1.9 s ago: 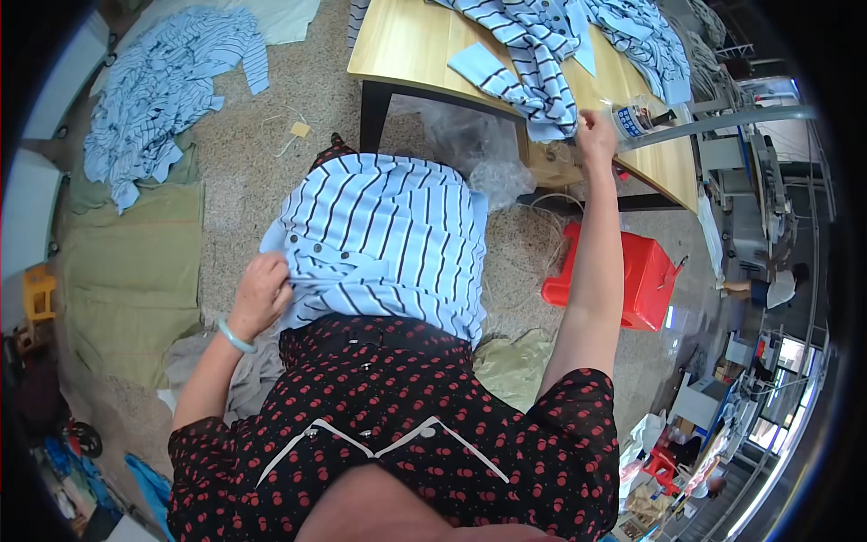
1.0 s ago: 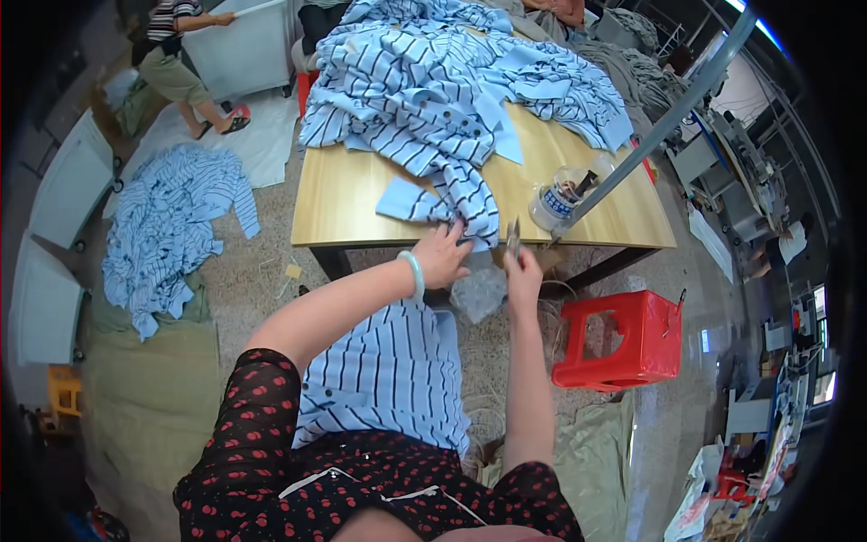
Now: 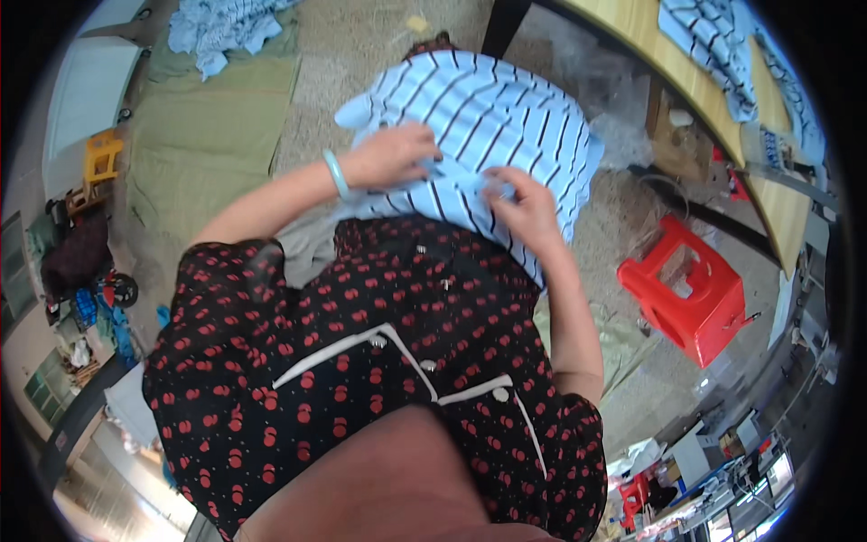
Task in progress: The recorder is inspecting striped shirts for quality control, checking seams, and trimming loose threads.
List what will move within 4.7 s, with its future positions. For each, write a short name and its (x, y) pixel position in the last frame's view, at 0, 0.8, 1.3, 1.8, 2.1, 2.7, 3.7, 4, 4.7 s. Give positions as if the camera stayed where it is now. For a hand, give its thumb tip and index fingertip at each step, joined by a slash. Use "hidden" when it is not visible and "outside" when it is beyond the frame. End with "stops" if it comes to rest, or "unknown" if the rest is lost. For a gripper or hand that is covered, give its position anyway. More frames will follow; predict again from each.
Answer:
light blue striped buttoned shirt: (474, 142) (485, 151) (503, 176) (503, 172) (508, 170) (512, 171) (513, 169) (509, 168) (499, 171)
small metal thread snips: (501, 191) (573, 229) (557, 227) (553, 229) (546, 226) (537, 201) (534, 196) (536, 198) (531, 175)
left hand: (420, 172)/(432, 158) (463, 156)/(462, 154) (470, 167)/(459, 178) (466, 174)/(477, 171) (480, 160)/(479, 157) (507, 179)/(513, 184) (510, 179)/(518, 183) (507, 178)/(513, 183) (475, 178)/(480, 185)
right hand: (490, 197)/(493, 180) (570, 226)/(568, 209) (556, 229)/(555, 208) (560, 238)/(549, 213) (549, 234)/(550, 210) (529, 213)/(543, 193) (528, 206)/(539, 189) (520, 199)/(536, 169) (520, 185)/(533, 148)

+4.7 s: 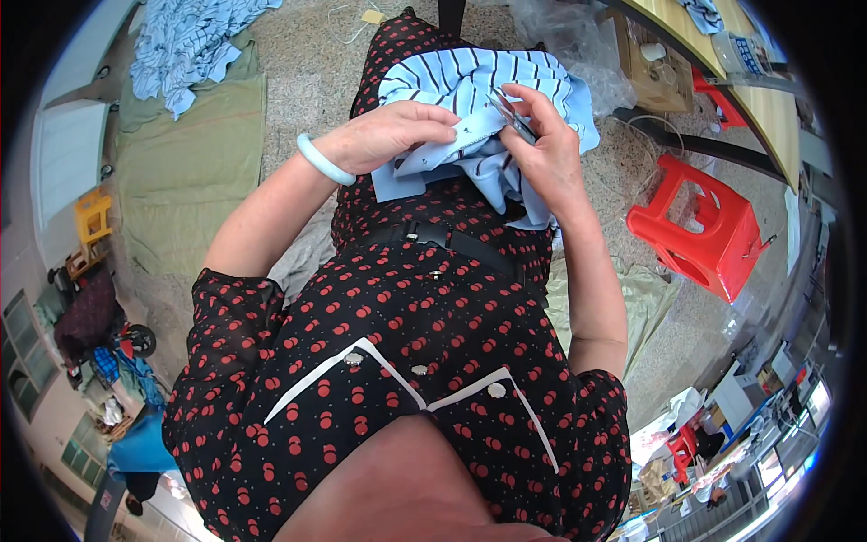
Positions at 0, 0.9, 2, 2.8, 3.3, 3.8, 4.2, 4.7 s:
light blue striped buttoned shirt: (481, 119) (485, 118) (497, 130) (480, 119) (473, 124) (471, 127) (458, 123) (445, 121)
small metal thread snips: (515, 117) (508, 112) (535, 72) (525, 33) (480, 80) (487, 71) (504, 63) (444, 68)
left hand: (457, 129)/(465, 138) (461, 109)/(472, 112) (433, 102)/(450, 99) (443, 55)/(456, 62) (442, 73)/(458, 74) (439, 79)/(452, 84) (420, 106)/(435, 94) (406, 70)/(423, 70)
right hand: (506, 129)/(509, 89) (501, 126)/(508, 104) (509, 83)/(513, 54) (533, 59)/(536, 38) (483, 98)/(487, 74) (485, 92)/(483, 62) (481, 80)/(484, 43) (451, 91)/(457, 59)

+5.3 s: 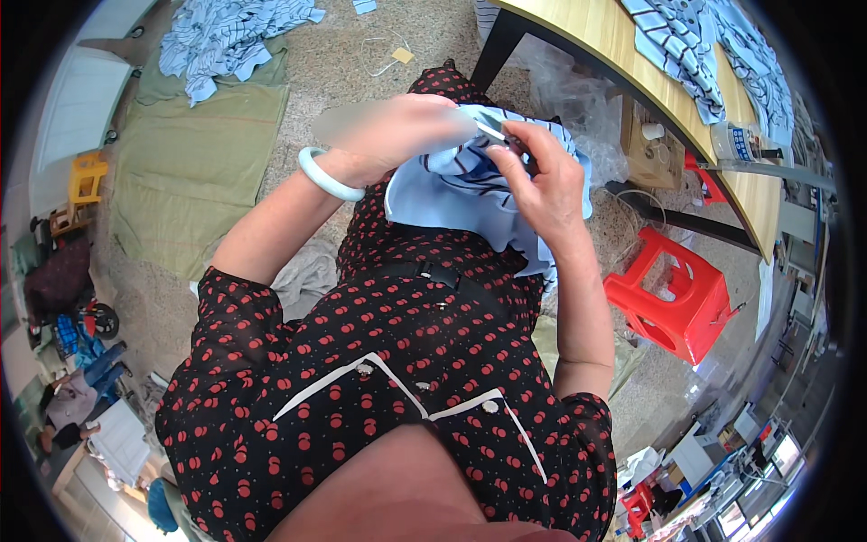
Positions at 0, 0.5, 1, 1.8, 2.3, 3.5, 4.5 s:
light blue striped buttoned shirt: (481, 183) (481, 189) (468, 173) (470, 170) (503, 152) (484, 140) (467, 151)
small metal thread snips: (501, 135) (509, 146) (518, 102) (477, 123) (614, 100) hidden hidden
left hand: (465, 129)/(475, 133) (471, 147)/(480, 144) (430, 119)/(444, 120) (439, 117)/(452, 122) (332, 37)/(346, 15) (377, 116)/(383, 112) (364, 147)/(375, 149)
right hand: (498, 153)/(509, 131) (487, 149)/(493, 111) (496, 115)/(505, 88) (476, 137)/(486, 112) (612, 110)/(624, 95) (440, 194)/(441, 179) (382, 221)/(389, 210)

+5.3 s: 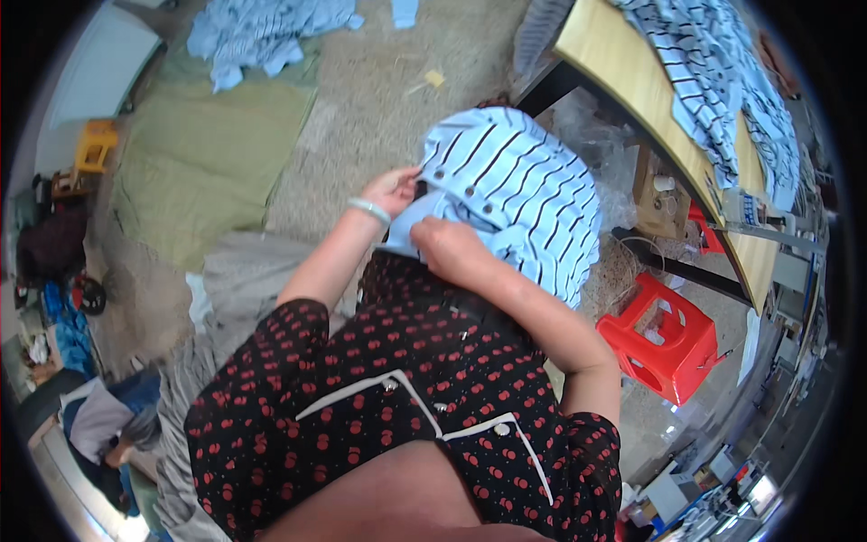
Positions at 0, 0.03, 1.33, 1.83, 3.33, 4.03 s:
light blue striped buttoned shirt: (512, 192) (509, 194) (537, 210) (527, 203) stops
left hand: (419, 166)/(417, 168) (416, 167)/(415, 169) (451, 194)/(446, 198) (460, 187)/(459, 188) (454, 205)/(442, 202) (443, 200)/(434, 197)
right hand: (425, 249)/(423, 246) (427, 249)/(423, 246) (457, 216)/(456, 208) (469, 209)/(469, 198) (463, 205)/(463, 200) (460, 202)/(457, 191)

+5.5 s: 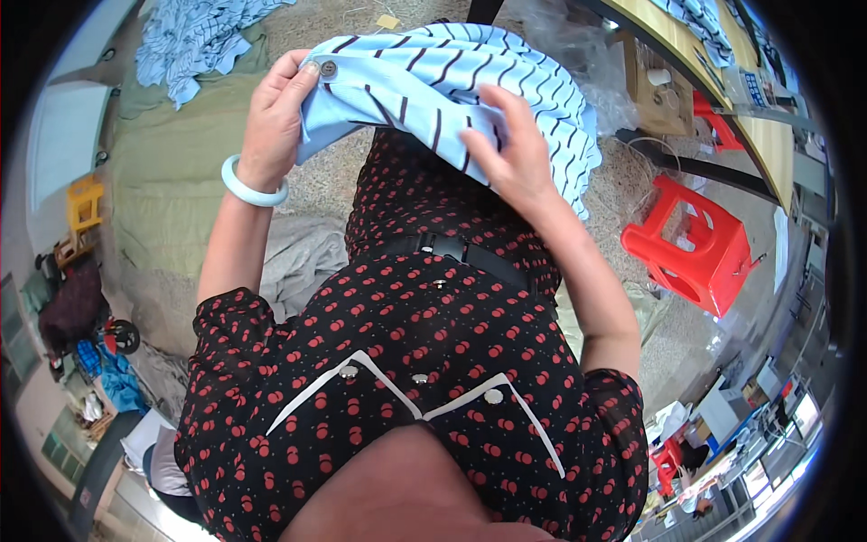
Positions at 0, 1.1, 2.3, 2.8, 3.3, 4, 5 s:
light blue striped buttoned shirt: (467, 98) (472, 133) (482, 119) (487, 124) (488, 124) (482, 121) (481, 119)
left hand: (312, 66)/(329, 58) (341, 165)/(343, 159) (407, 135)/(398, 120) (427, 152)/(419, 140) (429, 149)/(428, 140) (431, 149)/(423, 148) (437, 141)/(427, 147)
right hand: (470, 136)/(486, 95) (544, 179)/(544, 167) (448, 172)/(447, 158) (444, 170)/(444, 163) (448, 164)/(444, 159) (446, 161)/(443, 155) (447, 151)/(448, 142)

